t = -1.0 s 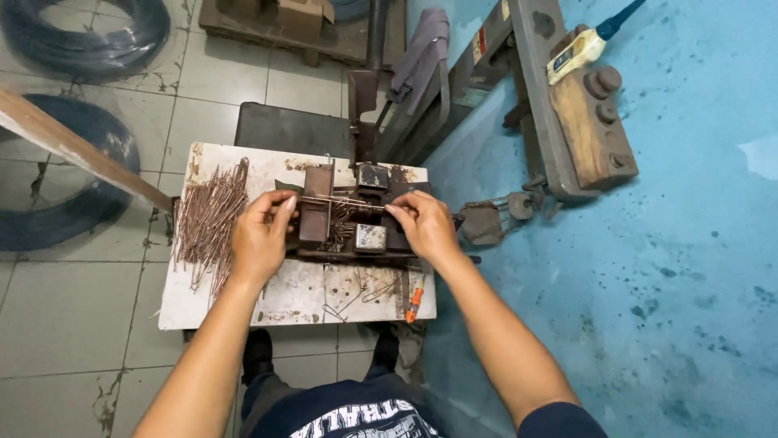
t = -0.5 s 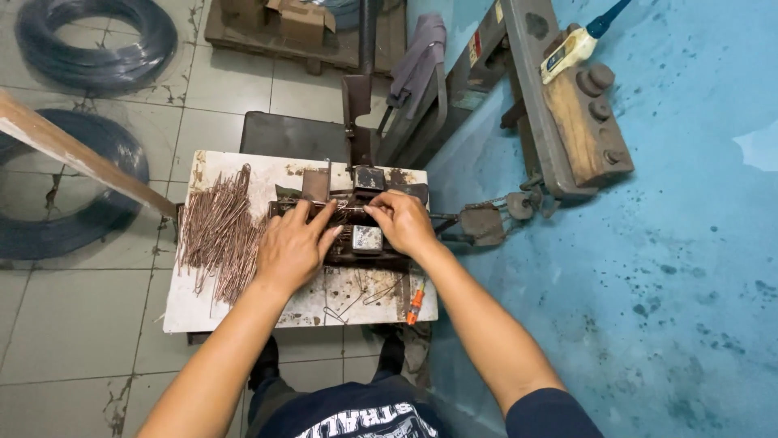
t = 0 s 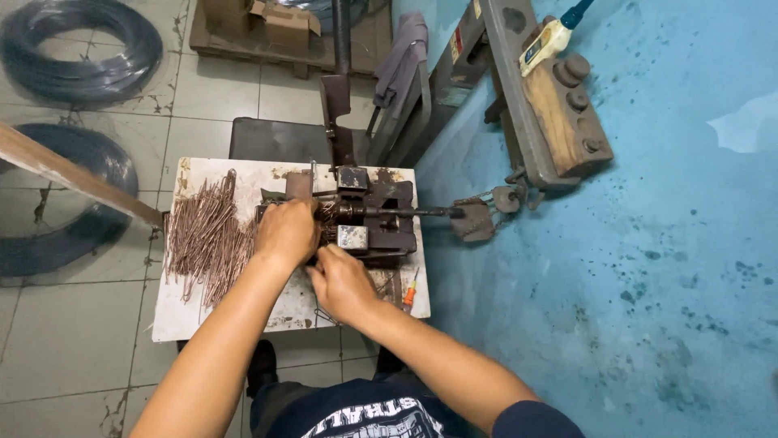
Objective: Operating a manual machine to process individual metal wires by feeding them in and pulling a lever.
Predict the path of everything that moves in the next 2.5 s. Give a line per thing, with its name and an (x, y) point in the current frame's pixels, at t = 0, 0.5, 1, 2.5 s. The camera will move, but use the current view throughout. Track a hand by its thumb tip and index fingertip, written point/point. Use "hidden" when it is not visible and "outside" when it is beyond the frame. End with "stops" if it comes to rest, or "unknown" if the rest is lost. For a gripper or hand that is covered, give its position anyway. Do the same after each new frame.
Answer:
hinged metal press lever with black handle: (340, 75) (340, 75) (340, 75) (356, 228)
dark metal crank handle: (447, 213) (434, 233) (422, 183) (449, 227)
left hand: (311, 222)/(311, 222) (314, 218)/(317, 211) (305, 227)/(324, 199) (392, 271)/(374, 277)
right hand: (313, 272)/(318, 266) (432, 239)/(436, 234) (419, 226)/(422, 182) (474, 250)/(469, 231)

